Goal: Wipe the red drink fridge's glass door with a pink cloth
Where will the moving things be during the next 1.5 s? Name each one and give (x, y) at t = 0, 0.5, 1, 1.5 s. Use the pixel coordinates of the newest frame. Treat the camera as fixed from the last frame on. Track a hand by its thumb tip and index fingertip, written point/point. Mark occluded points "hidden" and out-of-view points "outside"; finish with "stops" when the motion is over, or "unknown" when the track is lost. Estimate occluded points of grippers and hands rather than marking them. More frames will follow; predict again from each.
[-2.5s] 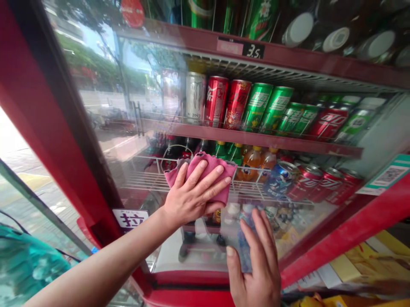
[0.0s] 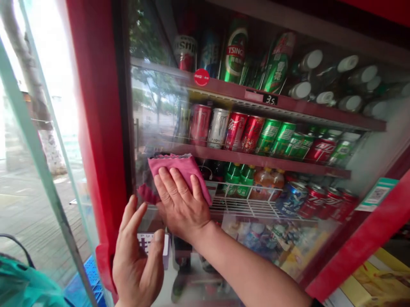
pink cloth: (179, 177) (262, 174) (339, 182) (325, 198)
left hand: (163, 231)/(145, 205) (217, 219)/(207, 197) (253, 228)/(249, 205) (251, 242)/(245, 217)
right hand: (157, 205)/(153, 180) (241, 193)/(249, 169) (307, 196)/(331, 177) (293, 212)/(326, 198)

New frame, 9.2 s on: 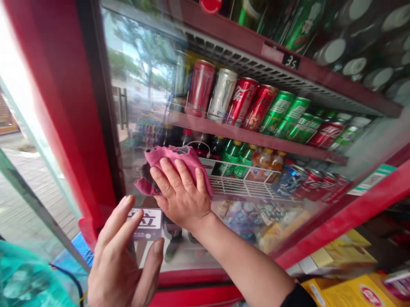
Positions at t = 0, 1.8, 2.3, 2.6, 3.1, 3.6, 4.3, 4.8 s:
pink cloth: (173, 171) (357, 193) (352, 185) (321, 182) (271, 189) (235, 259) outside outside
right hand: (152, 195)/(151, 168) (329, 195)/(361, 188) (323, 189)/(361, 182) (291, 194)/(314, 181) (258, 205)/(266, 186) (253, 240)/(234, 224) unknown

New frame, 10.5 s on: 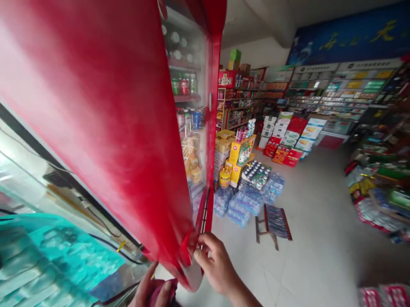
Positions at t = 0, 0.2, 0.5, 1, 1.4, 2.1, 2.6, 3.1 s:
pink cloth: hidden (199, 294) (230, 284) (255, 262) (279, 266) (297, 249) (305, 233) (309, 228)
red-framed glass fridge door: (179, 128) (203, 132) (238, 133) (278, 136) (242, 148) (260, 149) (273, 134) (292, 131)
right hand: (195, 250)/(190, 247) (235, 247)/(227, 246) (270, 239)/(255, 236) (300, 229)/(276, 221) (302, 261)/(293, 236) (313, 239)/(301, 215) (320, 228)/(307, 212) (330, 220)/(314, 210)

